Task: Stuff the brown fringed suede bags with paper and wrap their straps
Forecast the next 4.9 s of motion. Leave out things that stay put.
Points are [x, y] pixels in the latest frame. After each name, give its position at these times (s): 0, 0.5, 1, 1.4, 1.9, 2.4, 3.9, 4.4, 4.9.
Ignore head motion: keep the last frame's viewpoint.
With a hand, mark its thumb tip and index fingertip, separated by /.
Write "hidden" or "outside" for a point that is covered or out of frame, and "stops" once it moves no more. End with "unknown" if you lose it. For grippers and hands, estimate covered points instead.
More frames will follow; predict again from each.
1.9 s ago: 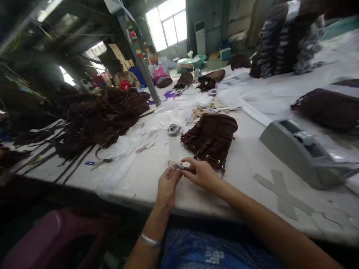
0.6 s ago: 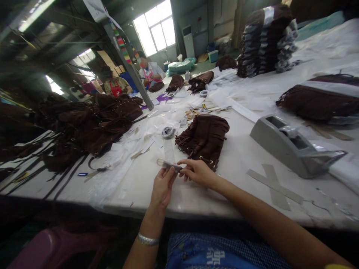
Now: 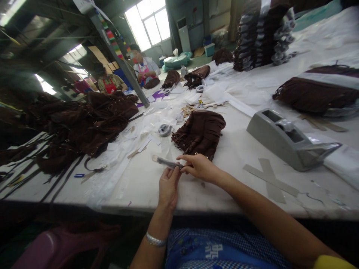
brown fringed suede bag: [200, 133] [200, 133] [198, 135] [198, 137] [200, 137] [202, 138] [202, 139] [200, 140] [198, 140]
strap in clear plastic sleeve: [168, 163] [176, 168] [180, 181] [186, 179] [189, 177] [187, 175] [186, 177] [168, 190] [176, 184]
left hand: [179, 166]/[177, 164] [177, 171]/[179, 168] [178, 182]/[179, 184] [187, 179]/[188, 178] [193, 180]/[191, 172] [198, 176]/[192, 169] [192, 175]/[191, 176] [199, 176]/[198, 174] [196, 184]/[189, 169]
right hand: [184, 169]/[176, 160] [183, 174]/[174, 165] [198, 173]/[199, 171] [193, 178]/[193, 177] [202, 171]/[195, 166] [199, 175]/[193, 167] [199, 174]/[194, 167] [200, 173]/[191, 164] [199, 173]/[191, 166]

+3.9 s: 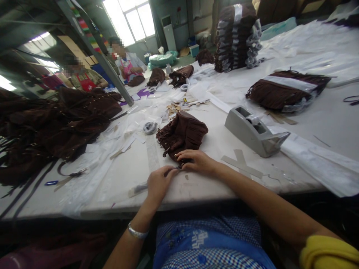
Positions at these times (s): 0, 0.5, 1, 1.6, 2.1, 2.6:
strap in clear plastic sleeve: [170, 172] [152, 186] [160, 179] [168, 174] [162, 180] [165, 176]
left hand: [176, 170]/[175, 170] [182, 169]/[181, 168] [179, 177]/[173, 163] [179, 171]/[178, 168] [170, 178]/[170, 175] [176, 172]/[172, 163]
right hand: [182, 167]/[177, 161] [182, 167]/[175, 159] [182, 166]/[174, 161] [181, 173]/[173, 163] [180, 167]/[178, 169] [180, 170]/[176, 168]

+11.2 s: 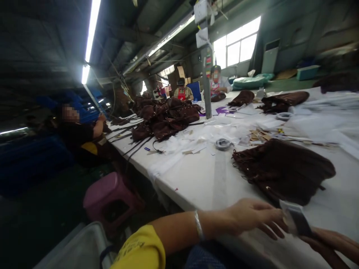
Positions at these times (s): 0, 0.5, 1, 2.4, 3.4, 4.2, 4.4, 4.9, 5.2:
strap in clear plastic sleeve: [295, 219] [308, 215] [312, 214] [285, 191] [318, 227] [299, 213] [281, 200] [281, 195] [281, 195]
cardboard strip: outside outside outside outside outside outside outside [332, 220] [320, 212]
left hand: [289, 220]/[289, 224] [291, 213]/[312, 216] [296, 210]/[312, 212] [288, 197]/[285, 191] [313, 232]/[309, 226] [298, 219]/[293, 208] [282, 202]/[276, 193] [282, 196]/[279, 188] [285, 197]/[280, 187]

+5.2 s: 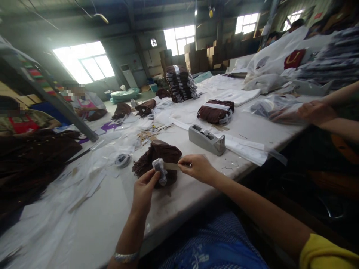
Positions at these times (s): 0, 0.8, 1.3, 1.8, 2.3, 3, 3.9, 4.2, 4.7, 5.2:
strap in clear plastic sleeve: [160, 172] [168, 172] [171, 168] [171, 173] [168, 172] [168, 173] [170, 174] [169, 175] [167, 174] [167, 171]
cardboard strip: [173, 166] [176, 168] [165, 165] [166, 170] [173, 171] [163, 172] [164, 176] [163, 178] [160, 176] [160, 175]
left hand: [160, 172]/[158, 167] [168, 174]/[166, 168] [170, 173]/[170, 166] [172, 174]/[169, 172] [169, 172]/[166, 169] [168, 173]/[167, 173] [167, 176]/[168, 172] [167, 179]/[168, 173] [165, 178]/[166, 173] [165, 181]/[164, 171]
right hand: [181, 167]/[178, 166] [172, 170]/[168, 171] [174, 172]/[171, 170] [174, 173]/[173, 174] [177, 163]/[172, 166] [170, 172]/[173, 170] [173, 176]/[174, 173] [171, 178]/[172, 175] [168, 178]/[169, 175] [167, 176]/[171, 176]

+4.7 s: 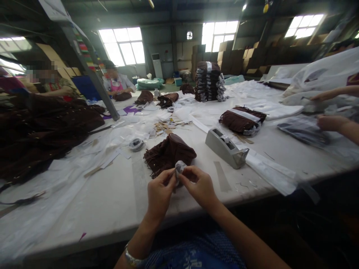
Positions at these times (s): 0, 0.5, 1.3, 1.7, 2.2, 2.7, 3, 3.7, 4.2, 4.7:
cardboard strip: [177, 173] [177, 172] [180, 168] [176, 166] [177, 165] [176, 166] [175, 165] [177, 165] stops
piece of clear tape: hidden hidden hidden hidden hidden [243, 143] [246, 155] [187, 172] [178, 168] [179, 167]
left hand: [177, 175]/[179, 170] [176, 177]/[176, 167] [175, 176]/[177, 164] [180, 171]/[179, 164] [179, 168]/[173, 162] [178, 169]/[173, 163] [178, 169]/[172, 163] [179, 169]/[175, 163] [179, 171]/[177, 164] [179, 173]/[178, 165]
right hand: [180, 176]/[181, 174] [179, 173]/[183, 174] [180, 172]/[182, 167] [181, 168]/[182, 165] [235, 145]/[234, 144] [246, 140]/[244, 143] [248, 153]/[249, 155] [189, 169]/[189, 174] [179, 169]/[180, 173] [185, 168]/[180, 165]

